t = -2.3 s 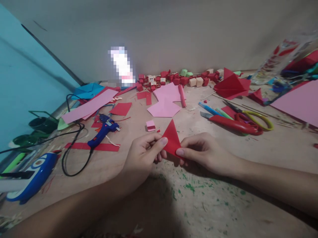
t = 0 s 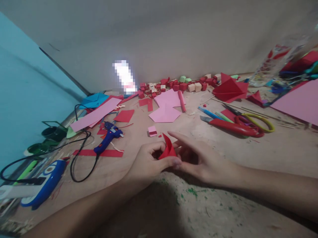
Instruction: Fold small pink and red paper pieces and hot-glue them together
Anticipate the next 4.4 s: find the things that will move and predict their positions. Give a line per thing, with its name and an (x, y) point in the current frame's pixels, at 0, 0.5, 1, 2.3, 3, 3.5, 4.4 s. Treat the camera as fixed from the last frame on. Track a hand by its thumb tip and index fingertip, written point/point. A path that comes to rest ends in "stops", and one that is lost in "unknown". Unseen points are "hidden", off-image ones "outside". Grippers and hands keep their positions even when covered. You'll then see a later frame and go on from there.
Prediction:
small red origami paper: (168, 148) (175, 147) (177, 142) (178, 145) (179, 146) (180, 152) (181, 157)
left hand: (181, 159)/(170, 162) (169, 149)/(165, 129) (174, 160)/(177, 154) (175, 149)/(174, 154) (175, 151)/(177, 156) (176, 153)/(177, 162) (175, 154)/(175, 166)
right hand: (173, 166)/(166, 134) (176, 149)/(171, 145) (179, 148)/(172, 143) (176, 152)/(172, 152) (176, 150)/(177, 156) (174, 153)/(180, 162) (181, 139)/(190, 151)

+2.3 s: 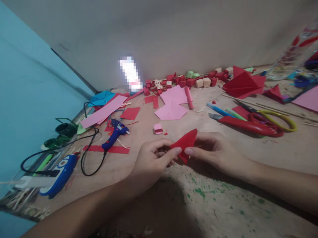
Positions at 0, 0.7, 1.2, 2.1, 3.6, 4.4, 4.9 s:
small red origami paper: (184, 143) (186, 145) (187, 151) (188, 156) (180, 145) (192, 156) (187, 160)
left hand: (182, 148)/(180, 153) (181, 150)/(184, 155) (183, 152)/(183, 161) (181, 153)/(181, 165) (174, 143)/(175, 153) (176, 168)/(189, 159) (183, 155)/(177, 171)
right hand: (182, 151)/(179, 150) (182, 149)/(184, 155) (180, 152)/(187, 161) (188, 138)/(197, 151) (181, 161)/(193, 173) (189, 148)/(194, 156) (184, 151)/(189, 160)

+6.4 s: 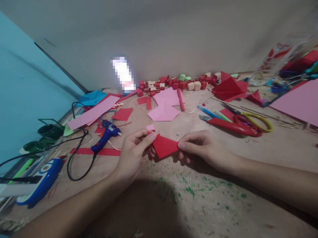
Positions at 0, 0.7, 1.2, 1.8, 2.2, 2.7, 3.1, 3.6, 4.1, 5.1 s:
small red origami paper: (164, 146) (183, 169) (177, 165) (173, 156) (173, 151) (174, 141) (176, 143) (174, 142) stops
left hand: (157, 134)/(157, 140) (173, 153)/(174, 155) (168, 142)/(166, 146) (167, 141)/(164, 145) (166, 139)/(161, 136) (172, 148)/(164, 141) (177, 160)/(172, 134) (169, 145)/(173, 138) (172, 146)/(170, 140) (171, 146)/(169, 141)
right hand: (175, 145)/(178, 156) (173, 157)/(177, 161) (171, 157)/(178, 165) (172, 152)/(182, 163) (174, 146)/(181, 157) (174, 145)/(175, 148) (175, 149)/(182, 153) (177, 151)/(187, 158) (175, 147)/(174, 144) (176, 143)/(174, 142)

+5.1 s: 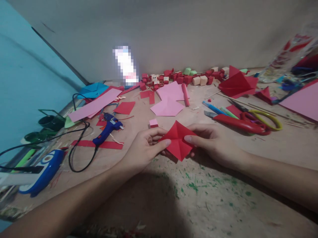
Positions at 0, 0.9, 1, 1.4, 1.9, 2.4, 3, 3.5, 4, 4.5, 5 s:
small red origami paper: (178, 140) (181, 143) (181, 142) (176, 139) (178, 154) (178, 158) (179, 159) (180, 163) (179, 163) (181, 174) (174, 149)
left hand: (176, 141)/(173, 137) (182, 162)/(178, 150) (178, 155)/(177, 149) (175, 145)/(167, 130) (178, 144)/(179, 146) (176, 147)/(177, 153) (177, 147)/(178, 154) (178, 151)/(182, 158) (177, 149)/(181, 156) (182, 155)/(184, 161) (170, 154)/(176, 154)
right hand: (182, 139)/(179, 137) (178, 144)/(177, 147) (178, 145)/(177, 148) (180, 144)/(178, 144) (178, 147)/(184, 158) (177, 153)/(183, 164) (178, 151)/(188, 164) (182, 149)/(197, 164) (179, 151)/(188, 167) (176, 166)/(196, 171) (182, 147)/(183, 165)

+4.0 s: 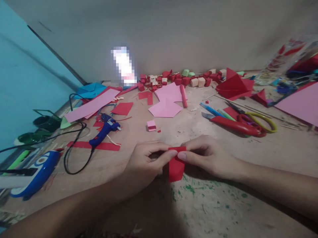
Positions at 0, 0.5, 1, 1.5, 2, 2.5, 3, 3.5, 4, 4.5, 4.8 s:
small red origami paper: (176, 165) (177, 176) (171, 151) (179, 156) (178, 162) (176, 171) (163, 149) (174, 140) (173, 146) (177, 144) (177, 146)
left hand: (174, 151)/(178, 158) (179, 157)/(181, 163) (167, 156)/(173, 156) (172, 144)/(170, 147) (179, 152)/(178, 157) (179, 156)/(180, 158) (162, 130)/(160, 135) (173, 143)/(171, 137) (176, 148)/(170, 152) (175, 146)/(167, 149) (175, 144)/(168, 140)
right hand: (176, 153)/(185, 169) (173, 169)/(193, 173) (178, 149)/(180, 167) (177, 153)/(186, 158) (177, 154)/(191, 165) (174, 165)/(189, 173) (176, 145)/(174, 148) (181, 140)/(181, 146) (178, 144)/(177, 143) (182, 148)/(174, 151) (179, 148)/(172, 146)

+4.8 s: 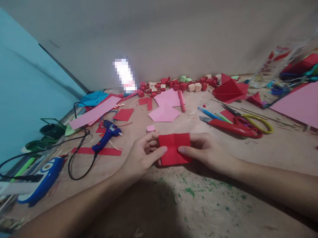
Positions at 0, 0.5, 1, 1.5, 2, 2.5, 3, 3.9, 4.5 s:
small red origami paper: (175, 149) (173, 150) (176, 156) (175, 155) (175, 156) (177, 162) (177, 162) (157, 137) (174, 152)
left hand: (172, 147)/(166, 144) (159, 142)/(164, 143) (173, 152)/(169, 136) (171, 148)/(169, 158) (170, 149)/(171, 155) (173, 154)/(172, 161) (174, 155)/(173, 161) (149, 127)/(151, 135) (167, 145)/(166, 147)
right hand: (176, 151)/(170, 149) (183, 151)/(172, 146) (172, 152)/(174, 153) (173, 150)/(175, 156) (172, 154)/(175, 157) (174, 150)/(178, 162) (173, 154)/(181, 164) (174, 150)/(176, 163) (174, 152)/(183, 160)

